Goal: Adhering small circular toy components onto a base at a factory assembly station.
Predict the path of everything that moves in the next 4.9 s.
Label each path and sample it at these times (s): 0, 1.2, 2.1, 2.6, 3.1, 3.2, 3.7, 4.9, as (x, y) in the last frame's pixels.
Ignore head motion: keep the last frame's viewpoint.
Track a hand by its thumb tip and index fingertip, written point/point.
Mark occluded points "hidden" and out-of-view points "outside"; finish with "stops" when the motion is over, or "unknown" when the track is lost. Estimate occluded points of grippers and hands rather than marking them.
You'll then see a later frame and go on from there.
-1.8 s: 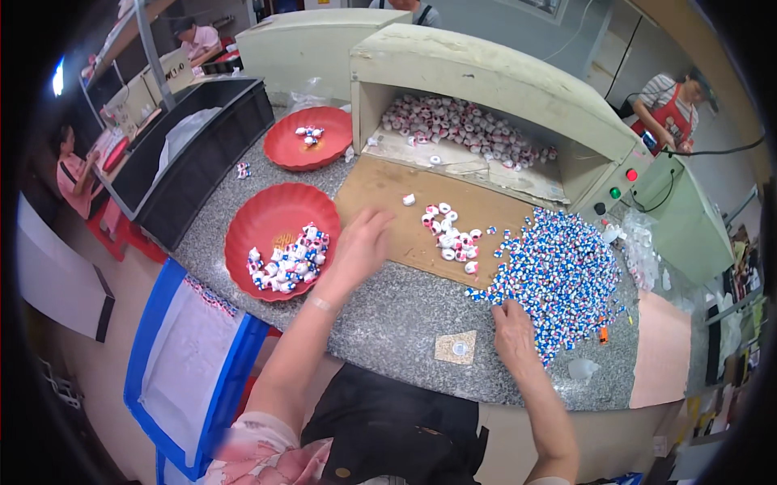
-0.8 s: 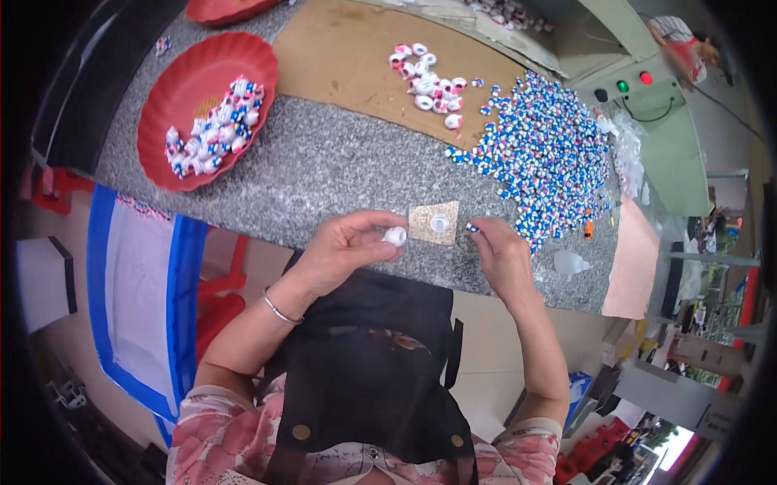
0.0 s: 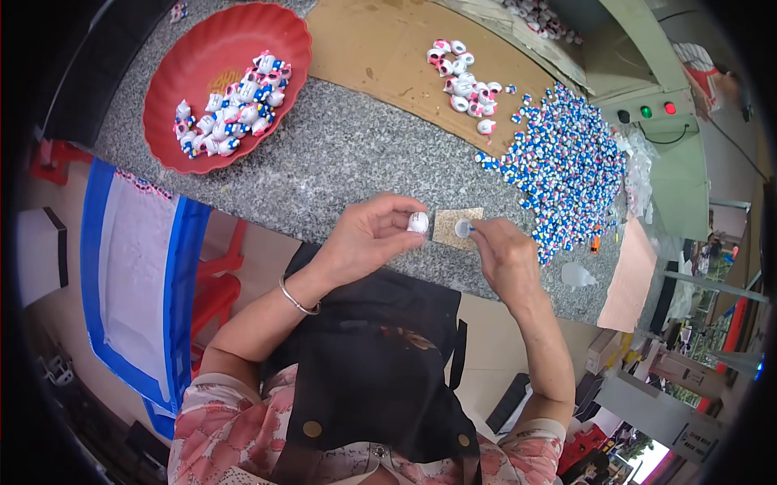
white and pink toy head: (418, 223) (462, 271) (275, 88) hidden hidden hidden hidden hidden
small blue toy body: (469, 229) (464, 267) (276, 86) hidden hidden hidden hidden hidden
white and pink toy head: hidden hidden hidden (458, 75) (415, 222) (411, 246) (427, 228) (451, 262)
small blue toy body: hidden hidden hidden (500, 235) (489, 229) (488, 230) hidden (464, 265)
left hand: (418, 241)/(426, 213) (448, 269)/(467, 258) (266, 102)/(275, 74) (451, 84)/(453, 69) (411, 233)/(425, 206) (404, 263)/(418, 237) (421, 246)/(433, 215) (448, 266)/(462, 261)
right hand: (477, 232)/(476, 224) (466, 271)/(463, 263) (523, 262)/(528, 252) (499, 241)/(496, 229) (490, 240)/(491, 231) (492, 237)/(492, 228) (475, 237)/(470, 229) (462, 272)/(462, 262)

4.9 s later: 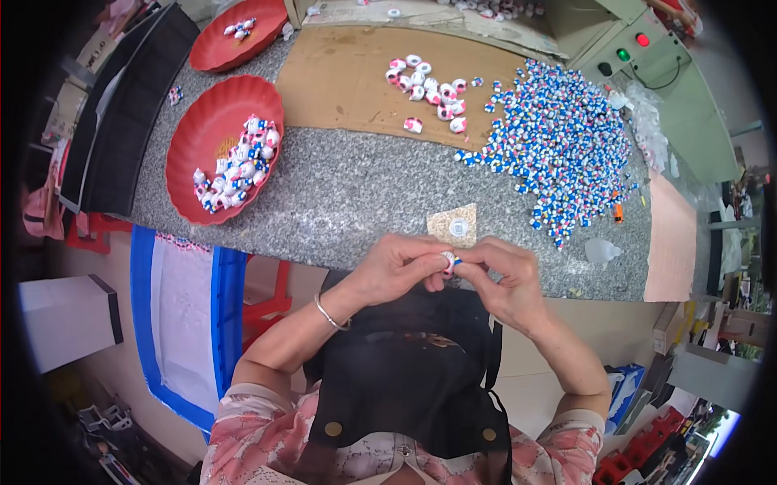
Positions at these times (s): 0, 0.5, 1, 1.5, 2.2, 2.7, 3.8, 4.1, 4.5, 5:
white and pink toy head: (447, 261) (300, 170) hidden hidden hidden hidden hidden hidden hidden hidden
small blue toy body: (456, 261) (310, 162) hidden hidden hidden hidden hidden hidden hidden hidden
white and pink toy head: (413, 125) (413, 125) (412, 128) (383, 228) (422, 232) (446, 257) hidden hidden hidden hidden
small blue toy body: hidden hidden (501, 227) (461, 227) (460, 224) (459, 257) hidden hidden hidden hidden
white and pink toy head: hidden hidden hidden hidden hidden hidden hidden hidden (388, 208) (412, 235)
small blue toy body: hidden hidden hidden hidden hidden hidden hidden (513, 224) (461, 226) (460, 235)
left hand: (443, 264)/(459, 258) (307, 181)/(304, 160) (412, 136)/(406, 119) (378, 232)/(384, 215) (423, 249)/(428, 222) (441, 265)/(458, 246) (387, 116)/(385, 99) (415, 102)/(416, 88) (390, 215)/(395, 198) (410, 251)/(414, 225)
right hand: (456, 268)/(453, 258) (537, 233)/(535, 219) (504, 232)/(505, 222) (472, 232)/(470, 228) (467, 228)/(467, 222) (460, 264)/(457, 253) (526, 215)/(526, 206) (516, 229)/(518, 221) (471, 229)/(467, 224) (464, 232)/(461, 227)

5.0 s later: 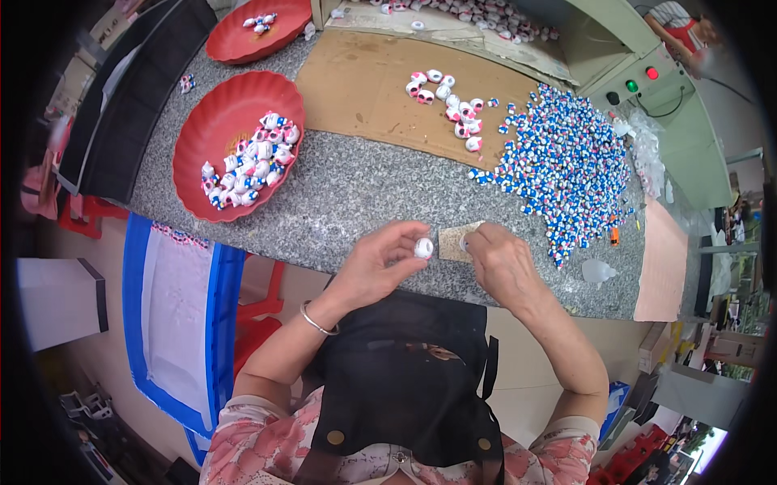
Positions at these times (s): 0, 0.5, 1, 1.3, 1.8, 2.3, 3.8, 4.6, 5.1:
white and pink toy head: (424, 247) (455, 265) (441, 267) (294, 161) (228, 110) stops
small blue toy body: (471, 251) (469, 261) (452, 266) (303, 150) (235, 103) stops
white and pink toy head: hidden hidden hidden hidden hidden (398, 193) (463, 261) (287, 162) hidden
small blue toy body: hidden hidden hidden hidden (517, 240) (500, 257) (476, 259) (299, 153) hidden
left hand: (423, 263)/(428, 237) (451, 273)/(465, 253) (443, 267)/(458, 257) (304, 170)/(306, 147) (423, 103)/(424, 90) (399, 197)/(396, 186) (455, 269)/(469, 250) (294, 172)/(295, 150) (409, 120)/(405, 102)
right hand: (475, 247)/(472, 243) (472, 267)/(470, 261) (459, 274)/(456, 262) (524, 218)/(522, 208) (526, 249)/(521, 237) (504, 261)/(505, 255) (479, 263)/(477, 256) (501, 198)/(498, 184) (483, 183)/(478, 173)

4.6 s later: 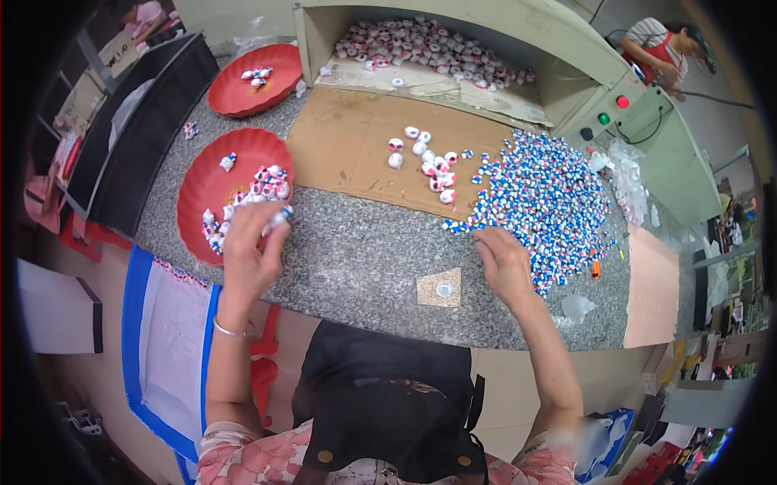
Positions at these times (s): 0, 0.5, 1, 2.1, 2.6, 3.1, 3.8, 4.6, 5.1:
white and pink toy head: (395, 160) (395, 160) (407, 239) (403, 298) (404, 303) (393, 296) (401, 298) (432, 312) (395, 290)
small blue toy body: hidden hidden (485, 294) (479, 303) (483, 300) (476, 298) (445, 291) (443, 312) (406, 292)
left hand: (283, 229)/(283, 210) (387, 178)/(383, 161) (405, 240)/(410, 226) (400, 308)/(407, 291) (402, 307)/(411, 287) (392, 305)/(401, 285) (406, 311)/(410, 288) (429, 315)/(443, 302) (392, 292)/(403, 283)
right hand: (475, 246)/(471, 234) (457, 234)/(452, 225) (484, 302)/(480, 283) (485, 310)/(482, 296) (493, 306)/(486, 296) (480, 301)/(478, 291) (450, 294)/(449, 289) (447, 314)/(445, 307) (444, 297)/(440, 284)

